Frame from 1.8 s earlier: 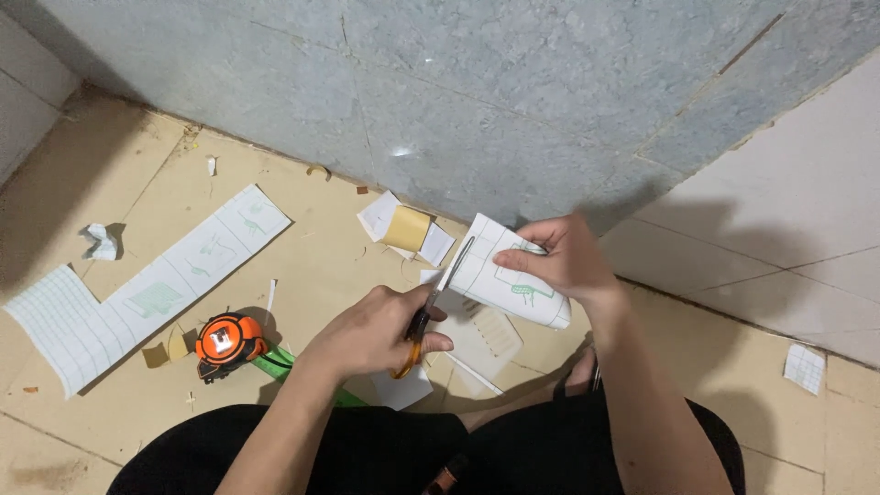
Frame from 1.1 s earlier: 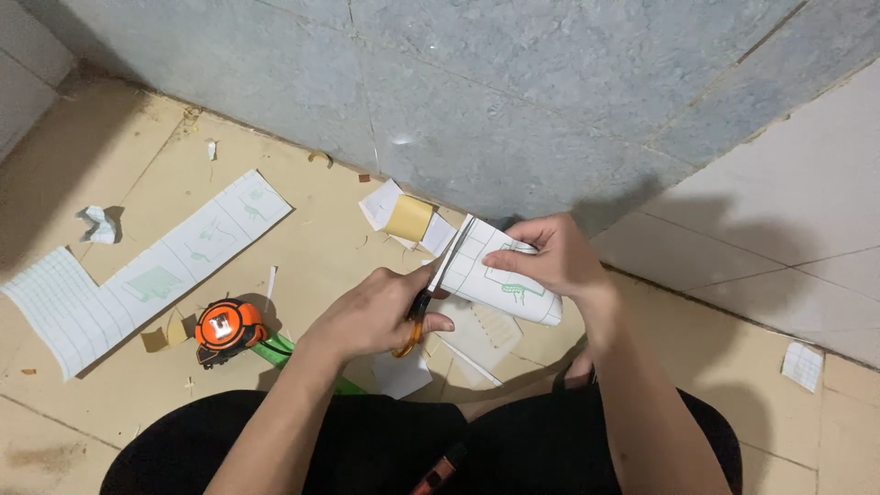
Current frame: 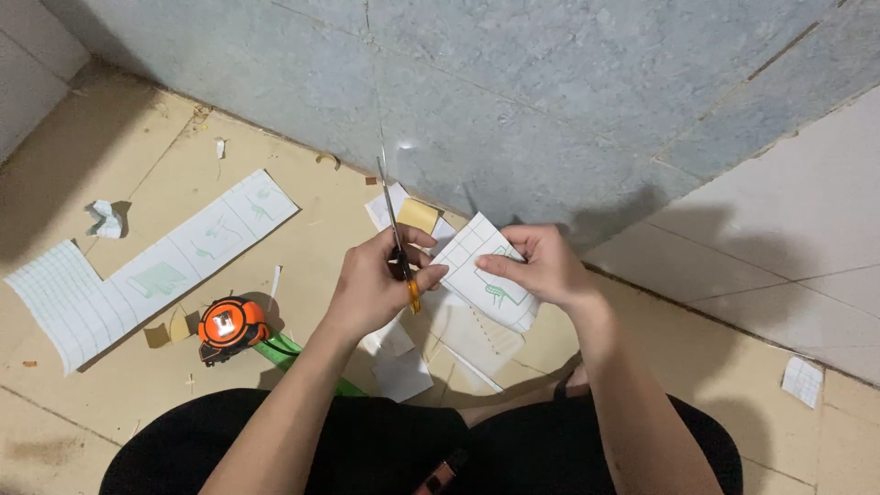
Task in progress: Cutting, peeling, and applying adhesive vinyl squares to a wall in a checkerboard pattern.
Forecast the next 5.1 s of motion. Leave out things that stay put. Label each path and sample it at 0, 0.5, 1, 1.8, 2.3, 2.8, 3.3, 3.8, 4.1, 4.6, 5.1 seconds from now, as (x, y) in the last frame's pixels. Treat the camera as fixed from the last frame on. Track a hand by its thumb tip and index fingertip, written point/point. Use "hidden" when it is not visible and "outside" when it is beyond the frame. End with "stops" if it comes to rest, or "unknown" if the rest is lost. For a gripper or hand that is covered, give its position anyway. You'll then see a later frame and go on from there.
orange-handled scissors: (400, 247) (393, 243) (408, 248) (429, 270) (426, 285) (432, 301) (431, 299) (433, 295) (433, 291) (437, 289) (399, 293)
yellow vinyl piece with white printed backing: (485, 272) (486, 238) (507, 238) (485, 290) (521, 284) (520, 285) (521, 286) (510, 290) (509, 291) (504, 301) (501, 284)
left hand: (439, 278)/(429, 247) (433, 255)/(423, 235) (452, 274)/(437, 248) (454, 302)/(444, 280) (449, 320)/(428, 297) (453, 338)/(430, 317) (445, 339)/(428, 313) (450, 334)/(421, 318) (454, 332)/(422, 316) (454, 322)/(420, 306) (399, 320)/(385, 283)
right hand: (479, 265)/(483, 263) (503, 247)/(497, 251) (502, 242)/(495, 264) (479, 291)/(476, 266) (506, 270)/(503, 258) (504, 274)/(503, 261) (505, 276)/(504, 261) (494, 281)/(493, 268) (492, 283)/(489, 269) (481, 291)/(476, 281) (495, 270)/(481, 215)

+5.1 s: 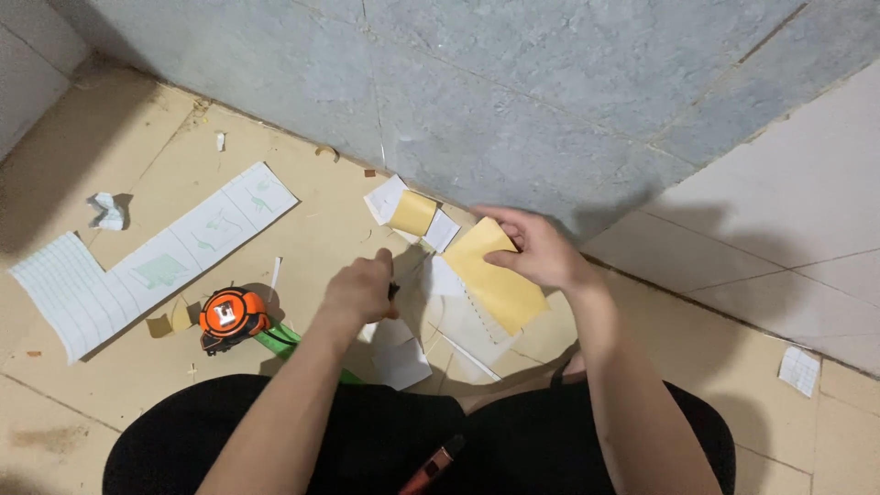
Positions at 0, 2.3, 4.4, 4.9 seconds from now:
orange-handled scissors: (396, 286) hidden (401, 313) (401, 313)
yellow vinyl piece with white printed backing: (495, 276) outside outside outside
right hand: (489, 263)/(476, 209) outside outside outside

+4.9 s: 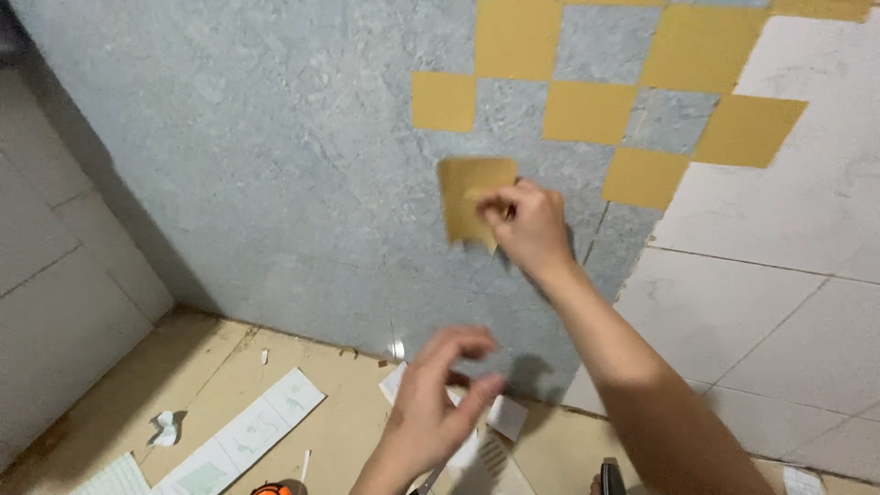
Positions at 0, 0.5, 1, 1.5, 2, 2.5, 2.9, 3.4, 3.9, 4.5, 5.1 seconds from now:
orange-handled scissors: (429, 481) (429, 481) (429, 481) (429, 481) (405, 487) (421, 472) (417, 436) (417, 425) (413, 425) (414, 422) (415, 417)
yellow vinyl piece with white printed backing: (474, 201) (456, 372) (465, 411) (442, 382) (457, 370) (464, 359) (458, 345) (434, 365) (432, 369) (432, 368) (424, 376)
left hand: (497, 383)/(493, 350) (421, 379)/(424, 371) (432, 419)/(433, 424) (409, 391)/(413, 394) outside (409, 483)/(404, 471) (431, 467)/(416, 462) (426, 456)/(418, 452) (423, 453)/(415, 451) (419, 457)/(412, 453) (420, 448)/(416, 444)
right hand: (489, 210)/(480, 201) (473, 362)/(468, 358) (479, 391)/(467, 373) (463, 401)/(458, 375) (475, 394)/(473, 348) (483, 380)/(490, 360) (488, 390)/(493, 358) (464, 405)/(471, 374) (460, 411)/(466, 377) (461, 410)/(466, 375) (453, 417)/(457, 381)

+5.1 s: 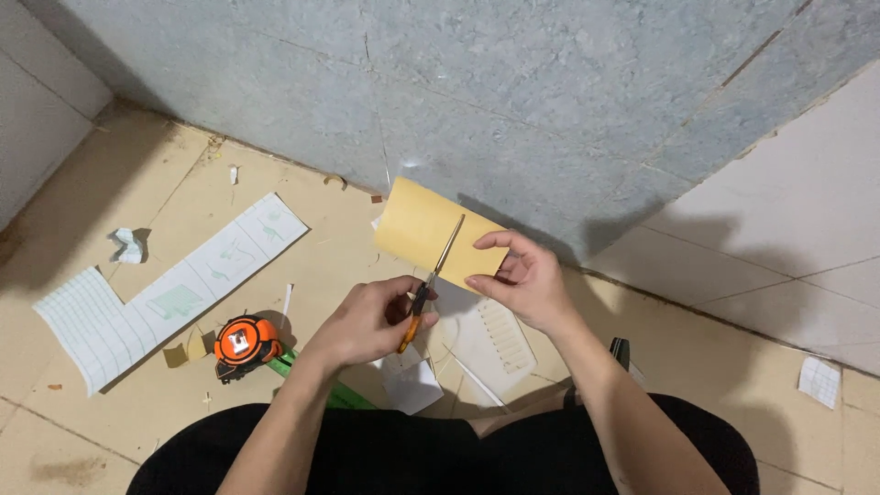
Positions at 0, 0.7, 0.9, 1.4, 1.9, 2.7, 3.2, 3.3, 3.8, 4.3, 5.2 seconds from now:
orange-handled scissors: (425, 289) (426, 284) (424, 282) (400, 266) (397, 266) (418, 275) (399, 262) (395, 256) (403, 268) (405, 200) outside
yellow vinyl piece with white printed backing: (437, 235) (429, 241) (430, 241) (455, 302) (456, 295) (487, 264) (475, 284) (472, 277) (457, 284) (485, 214) outside
left hand: (429, 321)/(423, 313) (426, 312)/(419, 305) (424, 310)/(419, 302) (435, 293)/(418, 262) (441, 291)/(417, 261) (451, 306)/(438, 277) (435, 299)/(417, 260) (438, 295)/(416, 257) (444, 298)/(424, 269) (446, 230)/(416, 198) outside
right hand: (471, 287)/(479, 245) (464, 291)/(471, 252) (465, 292)/(471, 252) (469, 331)/(469, 319) (480, 281)/(474, 254) (478, 280)/(483, 250) (459, 304)/(463, 233) (468, 280)/(470, 239) (466, 275)/(474, 237) (520, 217)/(536, 215) outside

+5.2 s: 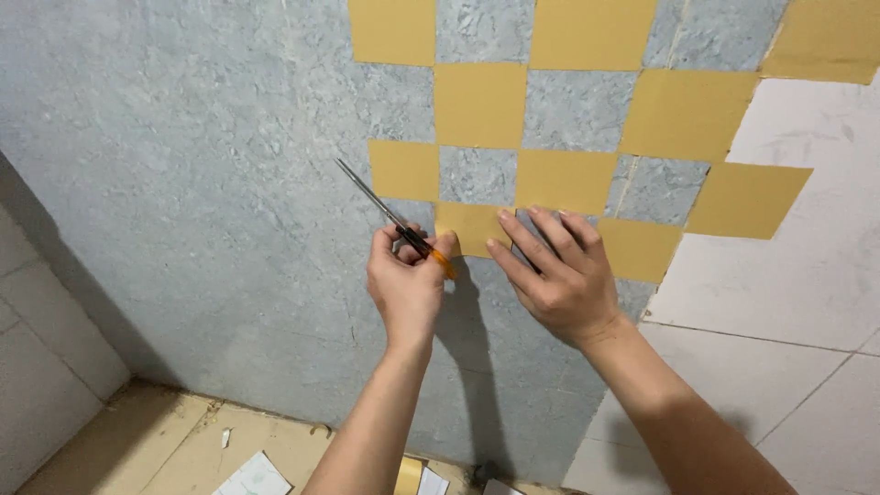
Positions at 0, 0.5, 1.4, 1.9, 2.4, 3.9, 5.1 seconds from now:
orange-handled scissors: (407, 232) (395, 212) (377, 214) (406, 231) (361, 433) outside outside
yellow vinyl piece with white printed backing: (473, 230) (476, 230) (474, 229) (469, 229) (444, 432) (474, 423) (479, 425)
left hand: (449, 236)/(416, 230) (455, 238)/(379, 206) (435, 214)/(365, 209) (447, 249)/(413, 231) (411, 458)/(387, 427) outside outside
right hand: (499, 246)/(491, 244) (508, 272)/(495, 250) (495, 318)/(478, 252) (477, 262)/(479, 248) (474, 431)/(461, 416) (456, 455)/(463, 428) (462, 455)/(468, 433)

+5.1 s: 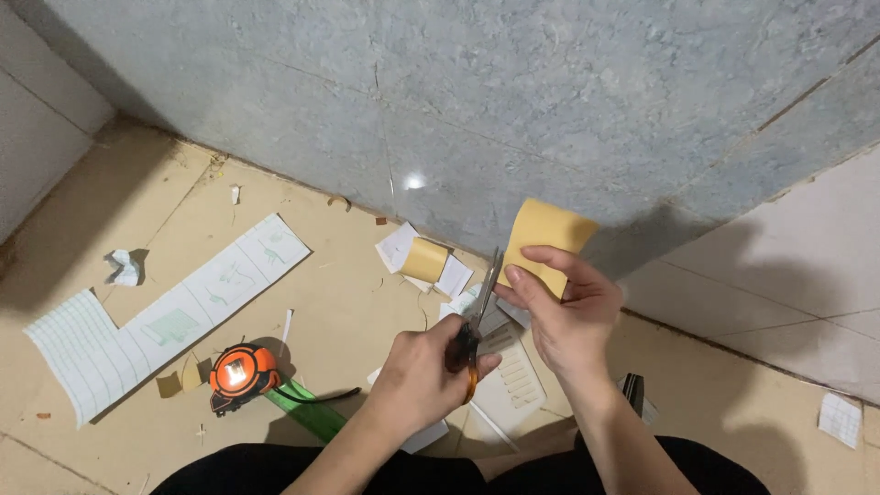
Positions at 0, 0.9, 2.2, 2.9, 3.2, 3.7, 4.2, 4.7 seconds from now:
orange-handled scissors: (470, 330) (470, 327) (393, 275) (378, 267) (390, 273) (467, 343) (468, 336) (464, 334)
yellow vinyl piece with white printed backing: (546, 246) (541, 250) (483, 304) (478, 290) (477, 302) (518, 276) (517, 275) (505, 274)
left hand: (491, 360)/(457, 358) (489, 355)/(461, 352) (442, 304)/(419, 277) (443, 294)/(416, 272) (451, 303)/(427, 283) (486, 376)/(470, 347) (484, 369)/(468, 360) (481, 368)/(472, 351)
right hand: (517, 278)/(528, 253) (513, 283)/(525, 257) (483, 324)/(474, 301) (504, 283)/(517, 240) (461, 325)/(454, 302) (497, 285)/(509, 254) (495, 284)/(507, 255) (480, 282)/(497, 254)

